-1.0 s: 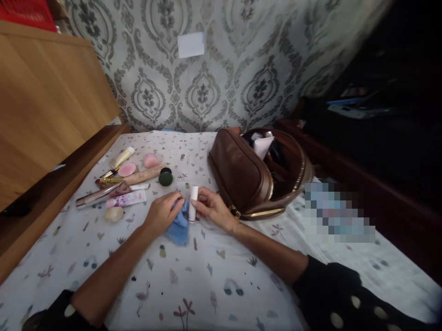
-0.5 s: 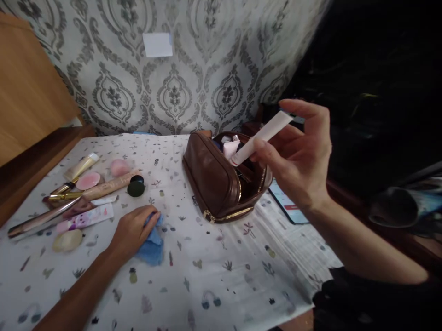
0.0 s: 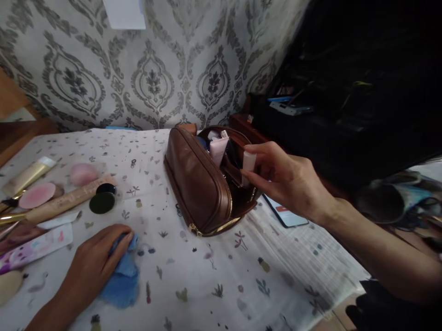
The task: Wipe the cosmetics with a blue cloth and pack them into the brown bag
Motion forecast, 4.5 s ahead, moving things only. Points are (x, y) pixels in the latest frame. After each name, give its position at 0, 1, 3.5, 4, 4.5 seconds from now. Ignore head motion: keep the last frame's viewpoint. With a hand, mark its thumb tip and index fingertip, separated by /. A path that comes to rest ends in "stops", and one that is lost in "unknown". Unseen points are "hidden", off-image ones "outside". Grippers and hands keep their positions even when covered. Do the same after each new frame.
blue cloth: (122, 276) (120, 275) (123, 276) (116, 269) (81, 246)
white and purple tube with pink cap: (33, 248) (33, 248) (33, 248) (33, 248) (2, 258)
left hand: (131, 238)/(131, 235) (126, 240)/(128, 235) (131, 242)/(131, 237) (119, 230)/(119, 235) (64, 222)/(56, 222)
right hand: (243, 171)/(242, 153) (252, 181)/(251, 189) (247, 175)/(251, 187) (216, 190)/(210, 183) unknown

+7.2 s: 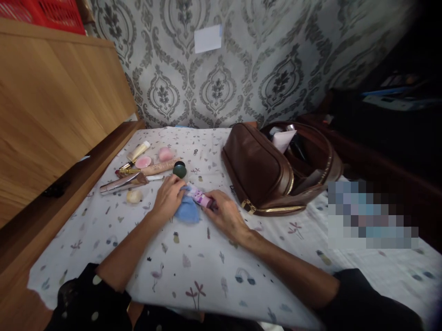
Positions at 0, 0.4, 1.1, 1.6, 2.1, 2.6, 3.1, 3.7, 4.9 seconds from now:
blue cloth: (187, 210) (186, 209) (189, 199) (195, 198) (184, 193) (191, 195) (186, 195) (195, 201) (194, 199)
white and purple tube with pink cap: (197, 195) (199, 196) (199, 198) (201, 201) (196, 197) (202, 200) (197, 201) (201, 210) (193, 212)
left hand: (184, 188)/(187, 189) (191, 197)/(184, 194) (185, 194)/(193, 194) (190, 195)/(199, 189) (181, 190)/(186, 186) (187, 191)/(192, 184) (184, 192)/(187, 188) (194, 189)/(187, 197) (195, 187)/(184, 198)
right hand: (206, 207)/(203, 200) (207, 207)/(204, 199) (205, 206)/(207, 203) (208, 206)/(203, 202) (203, 206)/(203, 197) (208, 205)/(203, 197) (205, 208)/(206, 201) (200, 212)/(201, 201) (200, 213)/(207, 213)

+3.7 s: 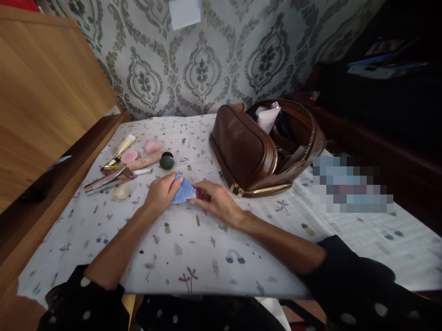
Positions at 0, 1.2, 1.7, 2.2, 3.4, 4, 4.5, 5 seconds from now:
white and purple tube with pink cap: (191, 199) (182, 202) (182, 202) (182, 202) (181, 204) (183, 202) (184, 202) (192, 195)
right hand: (189, 201)/(189, 190) (187, 202)/(196, 201) (189, 204)/(193, 202) (191, 207)/(189, 193) (189, 205)/(194, 202) (188, 207)/(193, 200) (187, 202)/(196, 204) (189, 199)/(197, 199)

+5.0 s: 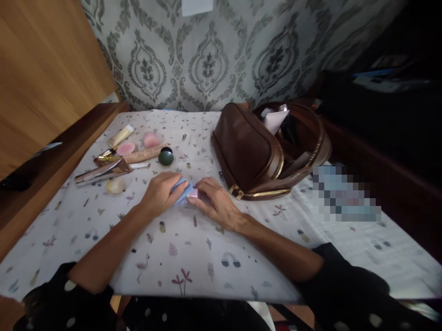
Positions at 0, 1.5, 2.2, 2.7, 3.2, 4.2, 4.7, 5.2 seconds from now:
blue cloth: (182, 191) (278, 210) (287, 208) (288, 206) (286, 209) (260, 219) (238, 225) (271, 188)
white and purple tube with pink cap: (191, 194) (378, 127) (311, 162) (305, 160) (309, 159) (308, 159) (304, 160) (296, 163)
left hand: (186, 182)/(179, 191) (280, 209)/(296, 182) (285, 209)/(305, 174) (289, 206)/(300, 177) (287, 208)/(300, 175) (261, 213)/(273, 183) (239, 214)/(247, 195) (263, 175)/(285, 167)
right hand: (188, 198)/(195, 198) (395, 130)/(418, 97) (316, 164)/(302, 166) (315, 157)/(297, 163) (320, 156)/(301, 164) (310, 155)/(295, 155) (308, 155)/(293, 153) (289, 145)/(275, 145)

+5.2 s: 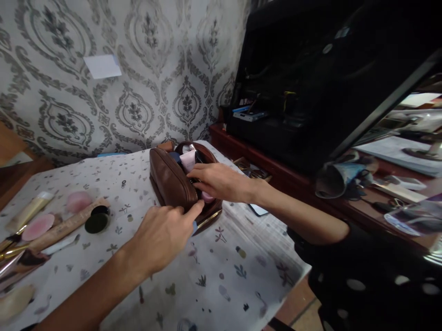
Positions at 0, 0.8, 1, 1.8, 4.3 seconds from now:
right hand: (196, 183)/(190, 183) (199, 188)/(201, 190) (198, 186)/(195, 188) (199, 192)/(197, 197) unknown

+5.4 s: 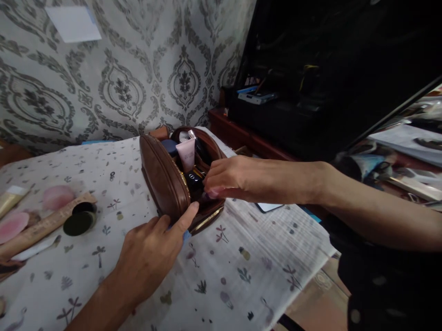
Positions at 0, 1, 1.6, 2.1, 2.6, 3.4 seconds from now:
blue cloth: (186, 236) (185, 237) (185, 237) (186, 234) (186, 183) (193, 181)
brown leather makeup bag: (181, 181) (181, 180) (181, 179) (182, 178) (188, 192) (187, 191)
left hand: (175, 227)/(194, 203) (175, 227)/(194, 204) (170, 229)/(196, 202) (179, 229)/(197, 204) (194, 171)/(187, 167) (202, 170)/(195, 169)
right hand: (209, 194)/(222, 206) (204, 192)/(204, 199) (211, 190)/(212, 201) (211, 192)/(211, 204) (216, 192)/(219, 203) (218, 192)/(211, 201)

